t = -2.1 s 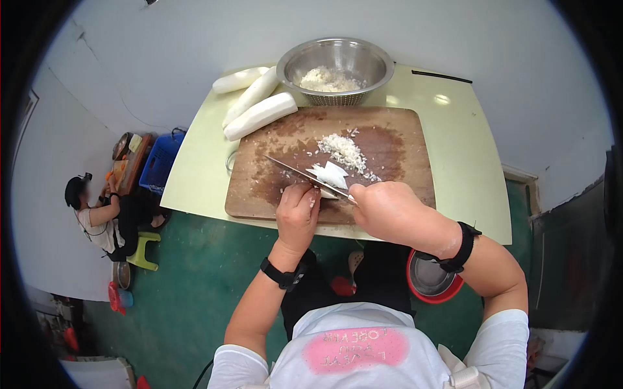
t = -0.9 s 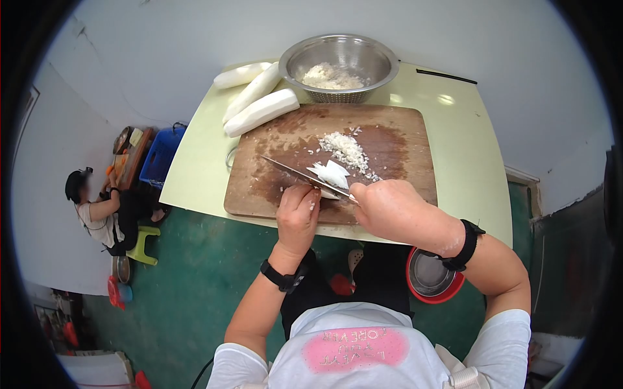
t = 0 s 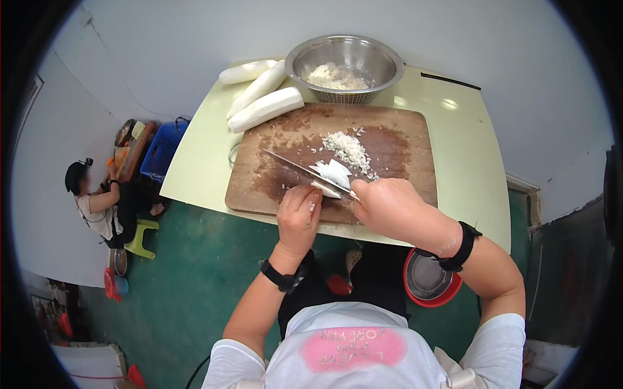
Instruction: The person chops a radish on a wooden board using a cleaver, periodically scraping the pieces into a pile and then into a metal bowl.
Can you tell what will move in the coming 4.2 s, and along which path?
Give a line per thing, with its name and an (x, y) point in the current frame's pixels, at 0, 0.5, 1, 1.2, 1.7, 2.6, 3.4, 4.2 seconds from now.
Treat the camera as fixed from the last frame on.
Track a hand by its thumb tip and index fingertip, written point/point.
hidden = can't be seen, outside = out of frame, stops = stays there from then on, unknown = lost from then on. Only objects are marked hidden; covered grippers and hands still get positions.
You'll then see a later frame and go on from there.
right hand: (361, 202)/(365, 198) (355, 203)/(359, 201) (349, 197)/(353, 196) (352, 195)/(356, 194) (361, 207)/(364, 205) (352, 204)/(356, 203) (351, 203)/(353, 202) (353, 208)/(358, 205)

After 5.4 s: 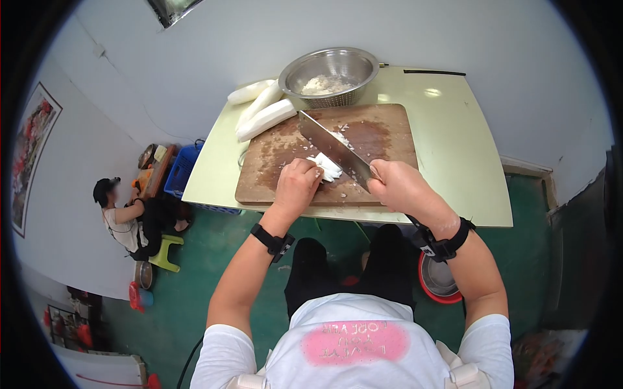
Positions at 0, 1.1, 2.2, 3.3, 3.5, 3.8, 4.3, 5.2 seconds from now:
steel cleaver: (338, 152) (320, 160) (297, 167) (292, 166) (294, 166) (292, 167) (296, 165) (296, 170)
left hand: (320, 176)/(320, 173) (309, 182)/(310, 178) (308, 185)/(305, 179) stops
right hand: (375, 182)/(377, 183) (356, 185)/(359, 185) (330, 184)/(336, 181) (323, 182)/(328, 181) (326, 183)/(332, 180) (323, 182)/(327, 181) (328, 181)/(333, 177) (331, 190)/(335, 184)

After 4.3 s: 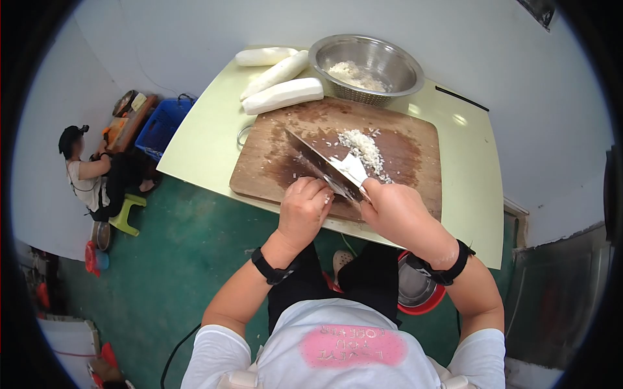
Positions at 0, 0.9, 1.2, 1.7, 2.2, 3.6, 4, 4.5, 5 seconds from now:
steel cleaver: (330, 171) (325, 175) (320, 169) (318, 172) (317, 174) (371, 155) (356, 171) (343, 174) (342, 170)
bunch of white radish slices: (346, 173) (346, 173) (346, 172) (347, 172) (347, 173) (358, 175) (355, 177) (351, 172) (351, 172)
left hand: (329, 199)/(331, 192) (328, 197)/(330, 189) (327, 198)/(329, 190) (328, 199)/(329, 191) (327, 201)/(328, 191) (353, 192)/(357, 184) (345, 194)/(347, 188) (337, 200)/(343, 190) (340, 195)/(343, 187)
right hand: (367, 201)/(371, 197) (365, 211)/(371, 205) (359, 199)/(364, 198) (359, 201)/(364, 200) (358, 202)/(363, 202) (407, 196)/(410, 192) (395, 206)/(398, 200) (383, 202)/(387, 197) (382, 198)/(386, 196)

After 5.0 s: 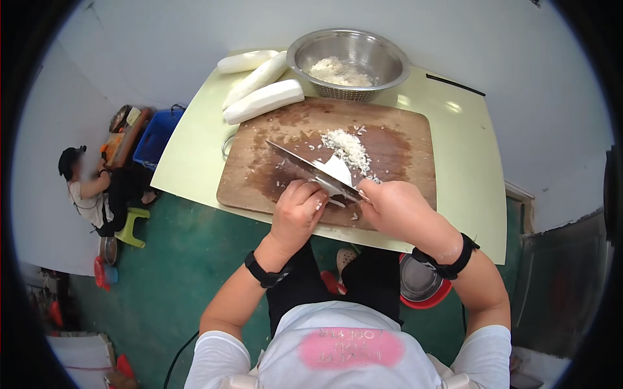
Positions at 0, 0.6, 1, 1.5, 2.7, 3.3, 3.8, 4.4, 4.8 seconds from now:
steel cleaver: (321, 176) (317, 173) (309, 174) (307, 176) (306, 178) (347, 158) (390, 158) (396, 174) (389, 170)
left hand: (323, 201)/(325, 193) (322, 200)/(323, 193) (323, 200)/(324, 192) (322, 202)/(323, 193) (320, 204)/(319, 196) (310, 189)/(311, 183) (333, 173)/(339, 165) (328, 174)/(336, 167) (308, 158)/(312, 152)
right hand: (365, 202)/(370, 200) (363, 202)/(367, 199) (352, 197)/(356, 195) (353, 198)/(356, 197) (348, 204)/(352, 205) (395, 196)/(399, 193) (429, 206)/(431, 203) (431, 218)/(431, 214) (426, 216)/(426, 212)

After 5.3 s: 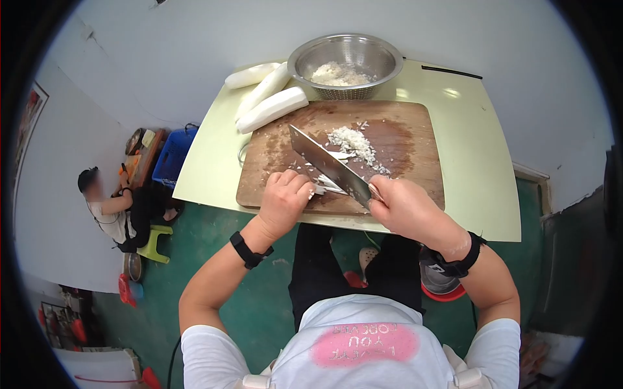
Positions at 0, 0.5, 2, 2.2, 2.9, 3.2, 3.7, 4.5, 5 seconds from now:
steel cleaver: (332, 168) (319, 177) (289, 175) (290, 171) (293, 176) (284, 173) (290, 177) (282, 173) (290, 176)
bunch of white radish slices: (326, 182) (326, 179) (321, 179) (319, 181) (323, 180) (315, 183) (323, 181) (311, 181) (320, 180)
right hand: (376, 202)/(378, 198) (360, 204)/(363, 197) (326, 194)/(332, 192) (330, 190)/(335, 188) (336, 193)/(339, 190) (323, 190)/(325, 187) (331, 194)/(336, 193) (322, 191)/(324, 187) (329, 195)/(335, 190)

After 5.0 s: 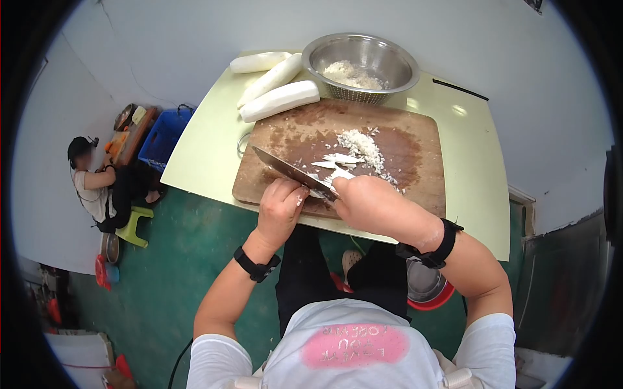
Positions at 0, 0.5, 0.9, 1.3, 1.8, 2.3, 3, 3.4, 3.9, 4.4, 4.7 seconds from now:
steel cleaver: (300, 176) (294, 172) (295, 175) (298, 173) (283, 173) (299, 178) (309, 157) (383, 156) (396, 164) (405, 163) (406, 164)
bunch of white radish slices: (326, 183) (317, 185) (316, 185) (315, 184) (307, 185) (323, 184) (321, 183) (335, 183) stops
left hand: (303, 195)/(304, 190) (303, 194)/(303, 190) (301, 196)/(303, 189) (300, 198)/(303, 191) (301, 201)/(303, 195) (305, 198)/(303, 194) (312, 199)/(312, 193) (321, 163)/(321, 159) (324, 165)/(321, 162) (345, 161)/(345, 160) (340, 149)/(342, 149)
right hand: (339, 201)/(345, 197) (333, 194)/(334, 192) (333, 198)/(335, 195) (336, 196)/(337, 194) (323, 200)/(326, 198) (338, 204)/(342, 201) (348, 196)/(353, 193) (414, 199)/(416, 200) (423, 208)/(423, 205) (431, 211)/(430, 209) (431, 212)/(431, 210)

